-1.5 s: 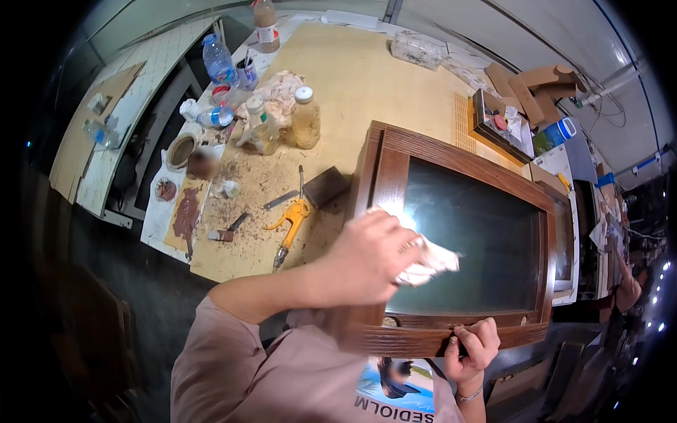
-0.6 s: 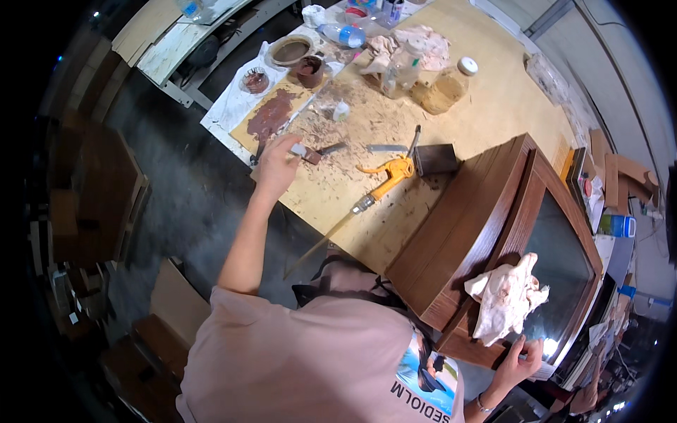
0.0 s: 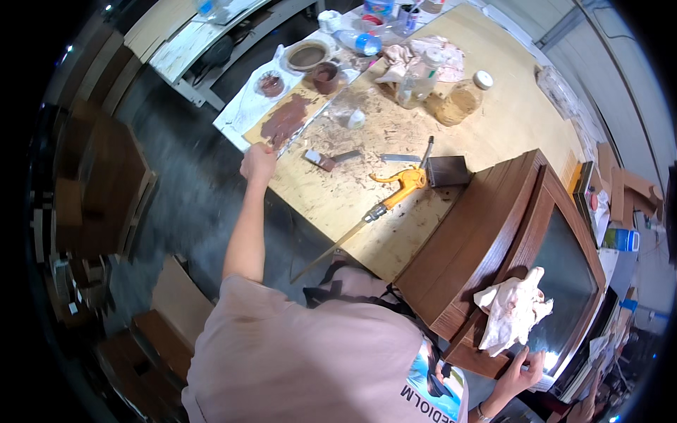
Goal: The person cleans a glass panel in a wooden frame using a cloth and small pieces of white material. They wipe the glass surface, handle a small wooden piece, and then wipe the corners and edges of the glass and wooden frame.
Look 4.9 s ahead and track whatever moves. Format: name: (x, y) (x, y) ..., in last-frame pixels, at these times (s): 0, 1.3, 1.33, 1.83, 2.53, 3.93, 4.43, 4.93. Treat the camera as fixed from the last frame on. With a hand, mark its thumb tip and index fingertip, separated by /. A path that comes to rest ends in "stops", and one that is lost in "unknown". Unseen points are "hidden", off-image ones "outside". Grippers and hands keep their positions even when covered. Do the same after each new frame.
putty knife with brown filler: (280, 147) (530, 149) (530, 149) (531, 152) (532, 141) (530, 133) (540, 142) (543, 138)
wood-framed glass cabinet door: (552, 277) (544, 289) (544, 290) (544, 290) (548, 286) stops
left hand: (268, 152)/(264, 153) (508, 138)/(506, 140) (507, 137)/(505, 139) (507, 138)/(505, 139) (506, 133)/(508, 129) (499, 120)/(505, 117) (509, 127)/(514, 125) (513, 125)/(518, 122)
right hand: (525, 348)/(522, 365) (516, 348)/(515, 364) (516, 348)/(515, 364) (516, 348)/(515, 364) (512, 342)/(512, 359) stops

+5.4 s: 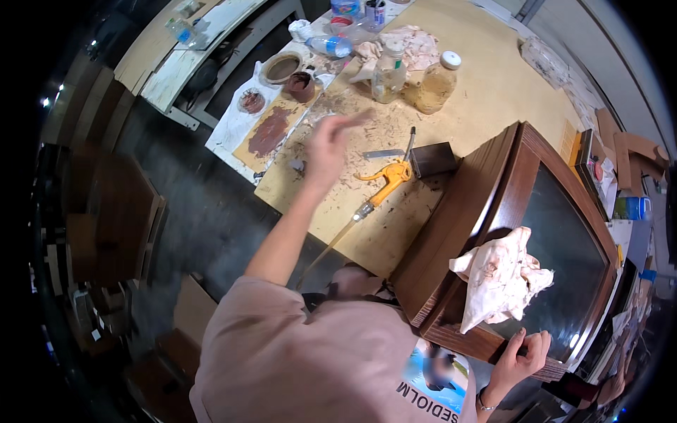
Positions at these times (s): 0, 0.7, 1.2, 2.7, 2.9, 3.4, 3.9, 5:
stained white cloth: (500, 279) (500, 279) (504, 317) (499, 188) (464, 164) (533, 307) (543, 327) (544, 284)
putty knife with brown filler: (355, 117) (269, 167) (269, 167) (269, 167) (269, 167) (269, 167) (269, 167) hidden
wood-framed glass cabinet door: (555, 254) (549, 261) (538, 262) (543, 262) stops
left hand: (345, 134)/(345, 123) (374, 162)/(375, 132) (483, 277)/(508, 296) (495, 186)/(502, 172) (461, 161)/(466, 144) (502, 327)/(523, 310) (345, 158)/(343, 155) (465, 151)/(470, 137)
right hand: (523, 330)/(522, 349) (522, 327)/(521, 347) (516, 325)/(516, 341) (493, 275)/(504, 247) (496, 289)/(501, 261) (527, 322)/(543, 283) (541, 345)/(554, 328) (530, 300)/(537, 300)

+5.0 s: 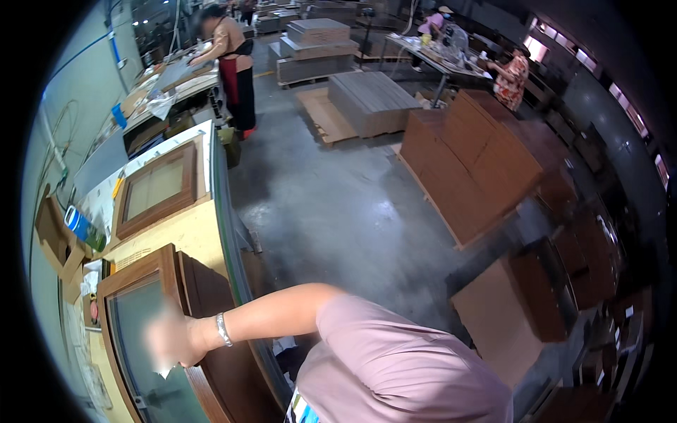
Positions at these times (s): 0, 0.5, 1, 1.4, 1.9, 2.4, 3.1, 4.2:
stained white cloth: (164, 362) (171, 367) (175, 331) (178, 321) stops
thin metal scraper blade: hidden hidden (156, 412) (164, 422) outside outside outside outside
right hand: (179, 356)/(172, 355) (185, 362)/(180, 361) (186, 317)/(172, 326) (189, 307)/(171, 324) (192, 305)/(174, 324) (196, 301)/(176, 323) stops

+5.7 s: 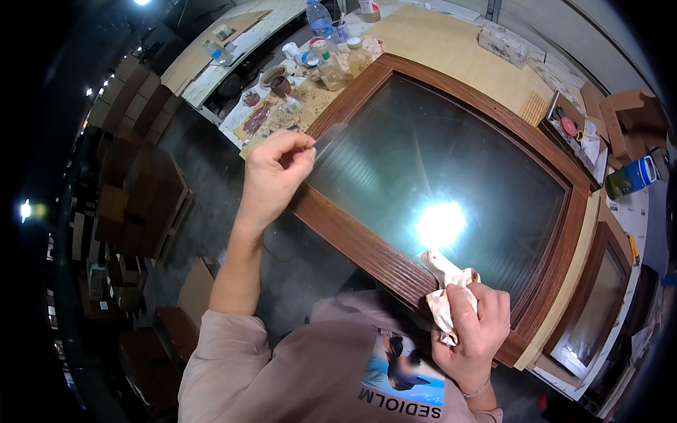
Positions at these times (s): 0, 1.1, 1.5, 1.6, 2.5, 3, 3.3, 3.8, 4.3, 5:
stained white cloth: (447, 292) (463, 279) (463, 278) (462, 279) (464, 280) (467, 280) (469, 267) (475, 253) (466, 249) (449, 240)
thin metal scraper blade: (329, 135) (346, 117) (308, 83) (322, 97) (320, 99) (319, 99) (319, 137) (299, 151) stops
small white and brown sandpaper piece: (273, 135) (273, 135) (273, 135) (273, 135) (273, 135) (273, 135) (273, 135) (274, 137) (293, 108) (378, 57)
left hand: (309, 152)/(309, 148) (335, 130)/(334, 129) (306, 109)/(311, 103) (310, 119)/(322, 109) (386, 86)/(388, 82) (316, 109)/(316, 108) (316, 146)/(318, 142) (274, 141)/(275, 135) (290, 118)/(295, 107) (375, 61)/(381, 52)
right hand: (442, 323)/(453, 287) (459, 306)/(476, 275) (461, 303)/(476, 275) (460, 303)/(475, 276) (458, 302)/(476, 276) (461, 300)/(477, 279) (461, 284)/(474, 262) (471, 266)/(478, 247) (461, 260)/(471, 247) (442, 256)/(457, 241)

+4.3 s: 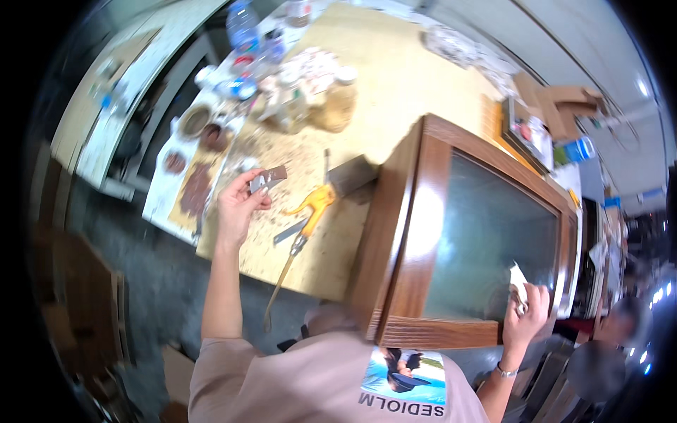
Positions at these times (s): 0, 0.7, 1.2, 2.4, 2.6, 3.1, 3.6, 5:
stained white cloth: (518, 289) (510, 290) (507, 288) (509, 290) (509, 289) (510, 288) (464, 212) (560, 273)
small white and brown sandpaper piece: (268, 179) (471, 136) (484, 150) (493, 160) (500, 158) (491, 154) (508, 173) (247, 192)
left hand: (264, 192)/(262, 171) (422, 126)/(433, 116) (429, 131)/(440, 127) (425, 140)/(437, 133) (428, 143)/(440, 134) (434, 136)/(444, 127) (431, 129)/(438, 127) (228, 171)/(224, 180)
right hand: (516, 296)/(523, 287) (507, 301)/(517, 289) (505, 302)/(514, 288) (507, 304)/(516, 290) (507, 303)/(516, 289) (508, 301)/(517, 289) (475, 229)/(477, 211) (573, 274)/(572, 260)

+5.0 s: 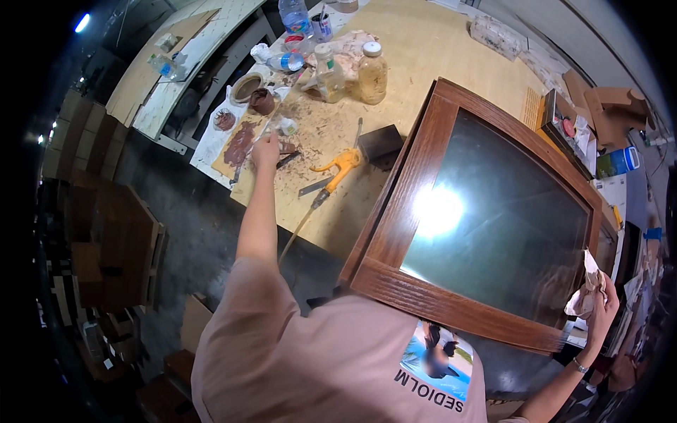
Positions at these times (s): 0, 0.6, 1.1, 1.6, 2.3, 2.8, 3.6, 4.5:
stained white cloth: (585, 288) (498, 252) (565, 247) (555, 296) (567, 287) (588, 280) hidden (587, 259)
left hand: (272, 130)/(269, 139) (488, 271)/(526, 274) (546, 240)/(563, 243) (546, 280)/(560, 286) (548, 274)/(564, 282) (555, 290)/(574, 292) (551, 303)/(571, 302) (565, 252)/(580, 251)
right hand: (599, 291)/(600, 275) (599, 301)/(618, 263) (546, 315)/(552, 308) (551, 310)/(559, 312) (556, 304)/(558, 302) (560, 294)/(558, 290) (565, 291)/(564, 284) (564, 298)/(562, 290)

